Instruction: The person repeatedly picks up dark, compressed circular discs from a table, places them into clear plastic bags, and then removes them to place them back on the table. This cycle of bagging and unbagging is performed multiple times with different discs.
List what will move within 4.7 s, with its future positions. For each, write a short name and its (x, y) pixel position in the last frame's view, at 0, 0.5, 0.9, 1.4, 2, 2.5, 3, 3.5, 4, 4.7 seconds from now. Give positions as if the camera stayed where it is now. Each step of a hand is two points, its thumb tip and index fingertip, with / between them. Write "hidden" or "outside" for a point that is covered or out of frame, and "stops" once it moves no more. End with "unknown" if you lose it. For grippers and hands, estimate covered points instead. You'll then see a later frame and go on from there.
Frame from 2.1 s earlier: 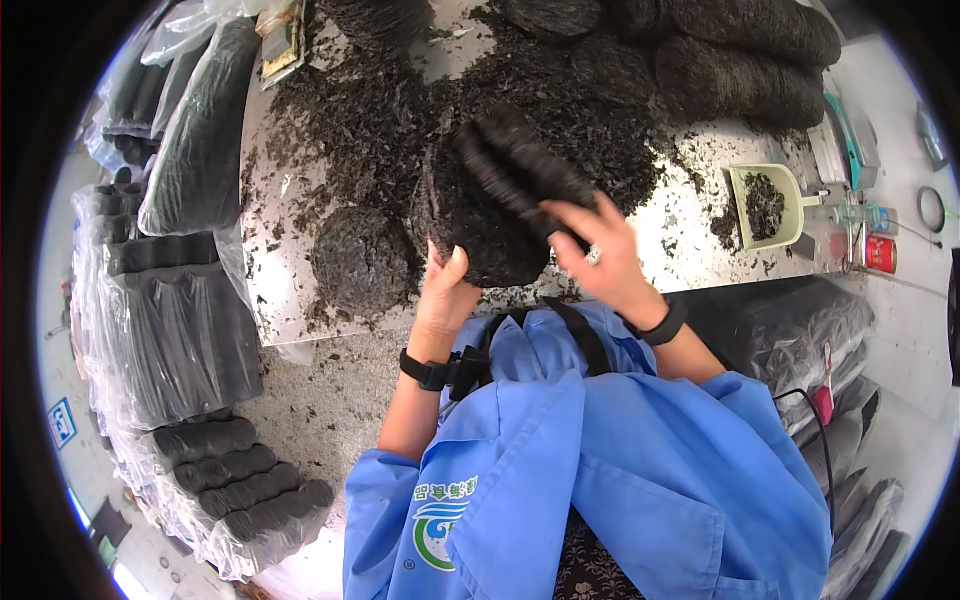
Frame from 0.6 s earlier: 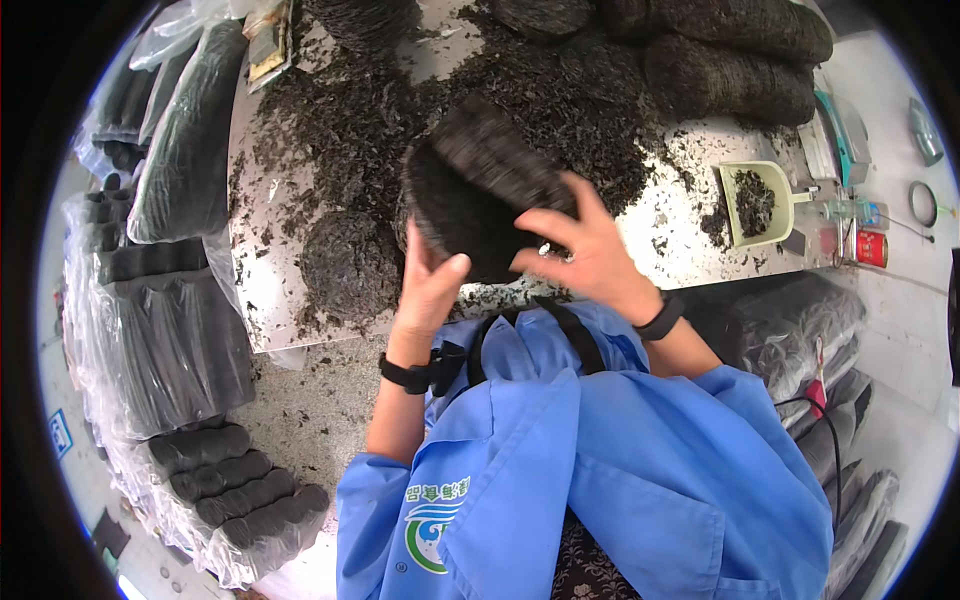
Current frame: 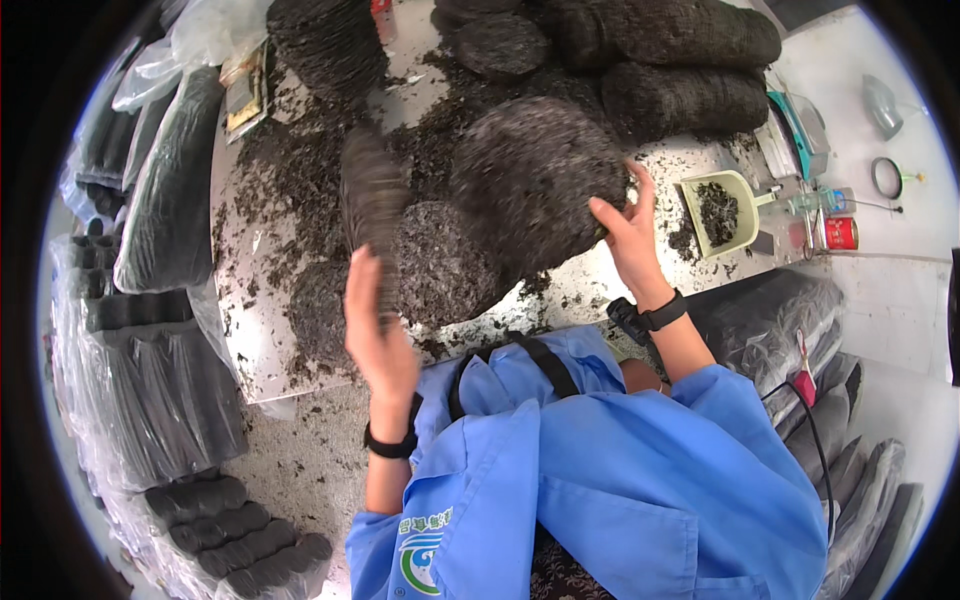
bunch of dark round seaweed discs: (502, 183) (399, 299) (318, 308) stops
left hand: (394, 298)/(372, 259) (351, 336)/(342, 314) (305, 334)/(277, 313) (413, 265)/(380, 220) (437, 287)/(379, 262) (429, 289)/(383, 266) (423, 290)/(382, 271) (421, 289)/(385, 270) (415, 297)/(381, 279) (421, 298)/(389, 279)
right hand: (596, 201)/(620, 163) (458, 291)/(455, 249) (496, 347)/(490, 341) (540, 284)/(558, 248) (578, 321)/(564, 292) (670, 452)/(667, 452) (633, 467)/(636, 468) (608, 378)/(587, 359) (644, 482)/(629, 481) (647, 485)/(638, 484)

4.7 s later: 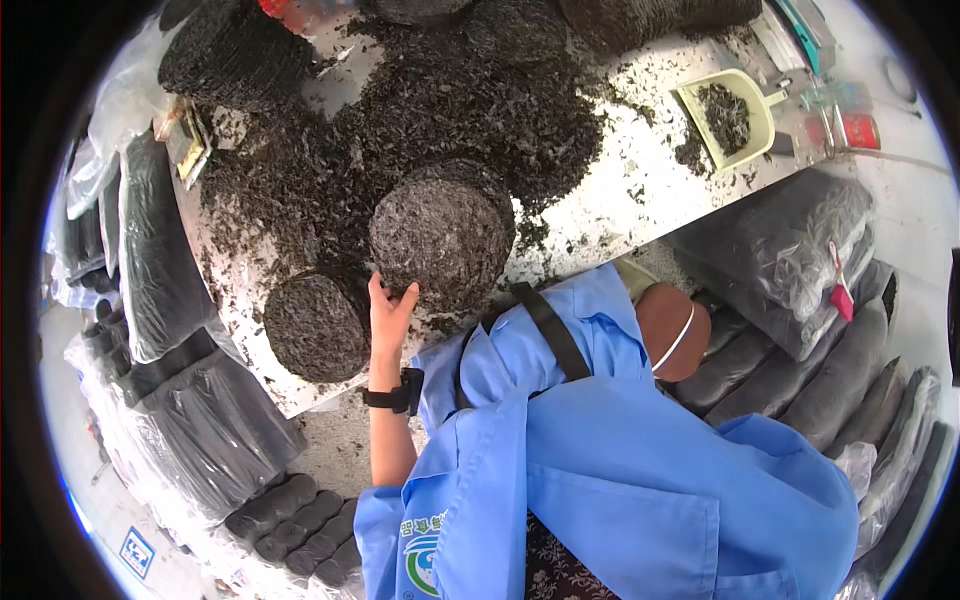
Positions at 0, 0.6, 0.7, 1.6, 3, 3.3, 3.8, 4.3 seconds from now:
bunch of dark round seaweed discs: (438, 243) (431, 232) (421, 222) (453, 186) (427, 232) (409, 266) (397, 285) (514, 223)
left hand: (414, 285)/(378, 271) (407, 265)/(392, 255) (395, 281)/(382, 239) (365, 314)/(342, 269) (354, 373)/(337, 360) (341, 321)/(327, 306) (372, 346)/(359, 297) (481, 295)/(460, 230)
right hand: (680, 443)/(671, 441) (487, 321)/(437, 245) (460, 315)/(428, 226) (614, 125)/(613, 101) (528, 160)/(540, 110) (503, 224)/(491, 161) (451, 241)/(454, 173) (547, 203)/(551, 197)

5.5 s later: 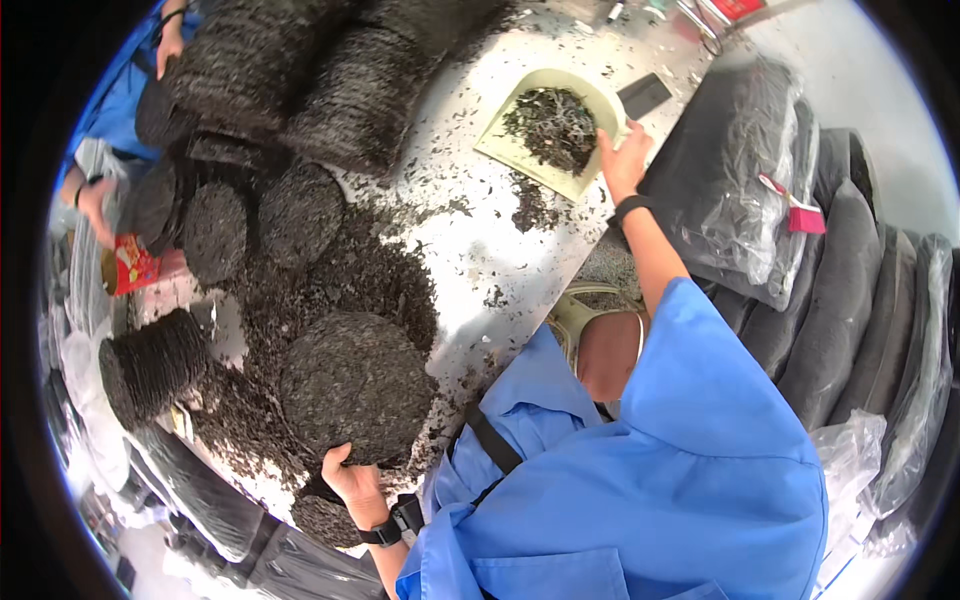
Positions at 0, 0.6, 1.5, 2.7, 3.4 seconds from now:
bunch of dark round seaweed discs: (354, 387) (328, 546) (321, 541) stops
bunch of dark round seaweed discs: hidden (367, 414) (360, 418) (324, 482) (331, 466)
pale green dustpan: (552, 129) (507, 210) (486, 241) stops
left hand: (344, 449)/(328, 410) (348, 568)/(339, 556) (361, 471)/(354, 469) (355, 531)/(325, 512) (343, 513)/(325, 501)
right hand: (593, 134)/(620, 129) (563, 234)/(587, 212) (395, 485)/(359, 448) (349, 529)/(315, 495) (344, 482)/(326, 451)

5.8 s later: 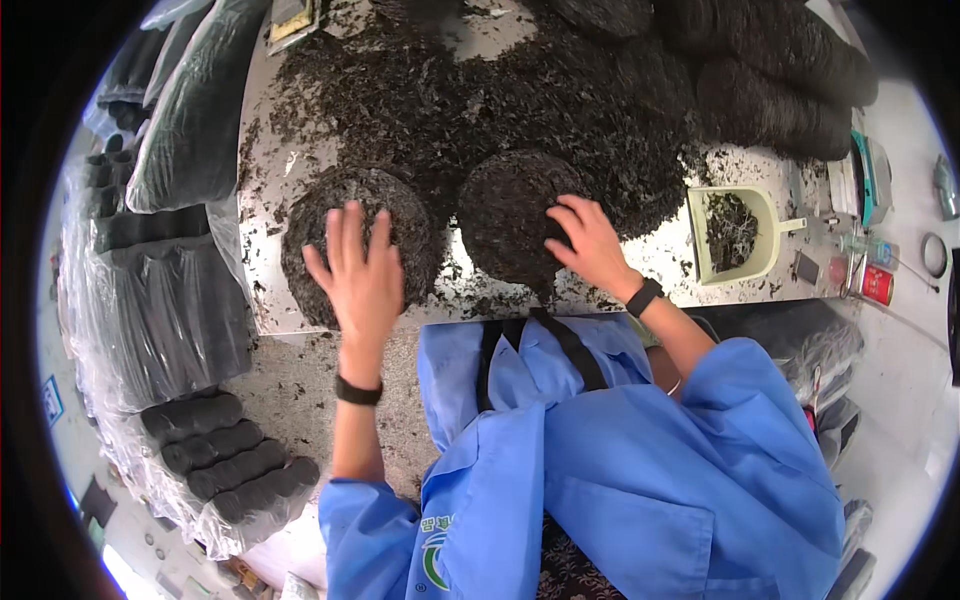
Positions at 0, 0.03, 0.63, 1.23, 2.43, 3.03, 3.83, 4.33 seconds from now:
bunch of dark round seaweed discs: (522, 214) (522, 214) (533, 202) (600, 175) (554, 194) (339, 255) stops
bunch of dark round seaweed discs: hidden hidden hidden hidden hidden (525, 202) (539, 172) (545, 200)
left hand: (408, 251)/(396, 215) (420, 252)/(407, 214) (467, 237)/(475, 229) (485, 231)/(494, 217) (496, 272)/(515, 234) (383, 323)/(365, 270) (559, 195)/(530, 176) (561, 248)/(533, 206)
right hand: (549, 243)/(552, 209) (548, 253)/(549, 218) (537, 289)/(545, 218) (712, 178)/(712, 162) (627, 198)/(635, 176) (515, 283)/(496, 219) (559, 245)/(578, 188) (586, 269)/(602, 225)

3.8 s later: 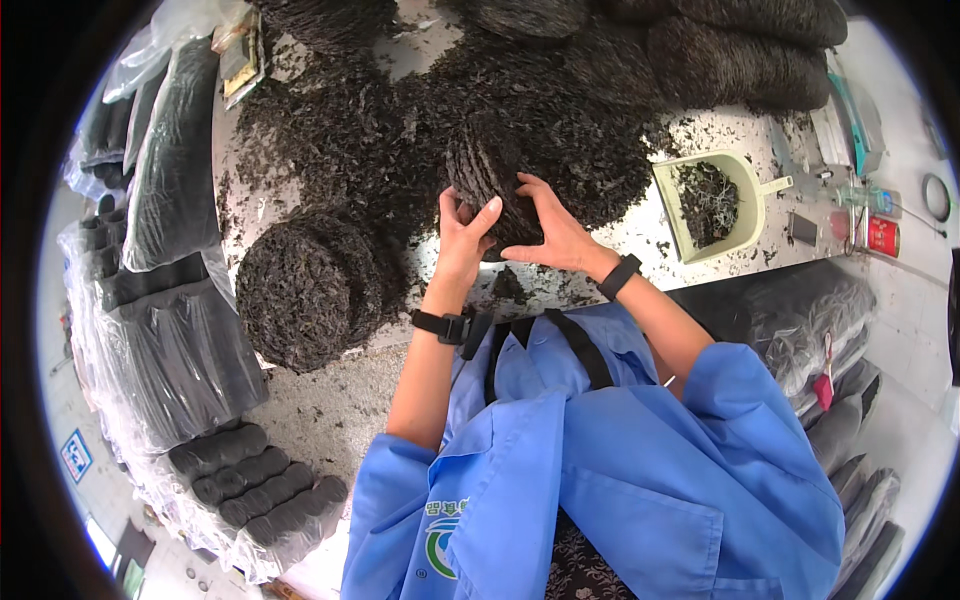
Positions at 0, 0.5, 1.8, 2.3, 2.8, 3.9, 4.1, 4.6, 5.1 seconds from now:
bunch of dark round seaweed discs: (486, 177) (487, 207) (499, 176) (564, 176) (564, 152) (513, 210) (503, 206) (503, 177) (525, 174)
left hand: (495, 201)/(471, 185) (496, 257)/(468, 217) (492, 258)/(464, 199) (395, 261)/(415, 210) (423, 246)/(425, 194) (467, 249)/(467, 213) (450, 232)/(469, 219) (464, 225)/(463, 196) (487, 232)/(462, 187)
right hand: (508, 250)/(521, 188) (524, 274)/(535, 226) (515, 287)/(547, 215) (730, 221)/(769, 196) (719, 223)/(762, 199) (580, 221)/(583, 218) (629, 190)/(620, 190) (597, 214)/(588, 212) (617, 207)/(612, 194)

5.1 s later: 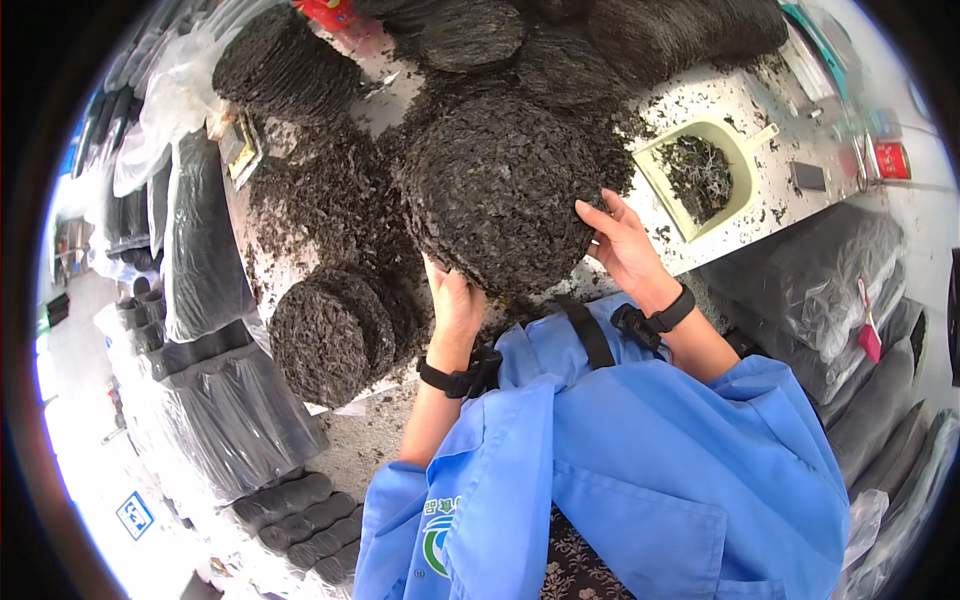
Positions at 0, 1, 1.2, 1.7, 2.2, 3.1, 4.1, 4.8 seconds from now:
bunch of dark round seaweed discs: (501, 195) (463, 211) (480, 208) (523, 181) (517, 180) (294, 364) (315, 327) hidden
dark round seaweed disc: hidden hidden hidden hidden (487, 238) (487, 238) (478, 255) (320, 321)
left hand: (467, 257)/(440, 221) (480, 277)/(435, 213) (453, 261)/(440, 225) (435, 263)/(412, 222) (429, 265)/(413, 219) (277, 407)/(268, 396) (317, 349)/(288, 338) (311, 382)/(282, 371)
right hand: (581, 204)/(583, 193) (486, 305)/(478, 238) (532, 247)/(534, 204) (630, 182)/(624, 171) (628, 183)/(631, 156) (298, 324)/(296, 277) (502, 233)/(518, 219) (337, 369)/(334, 366)

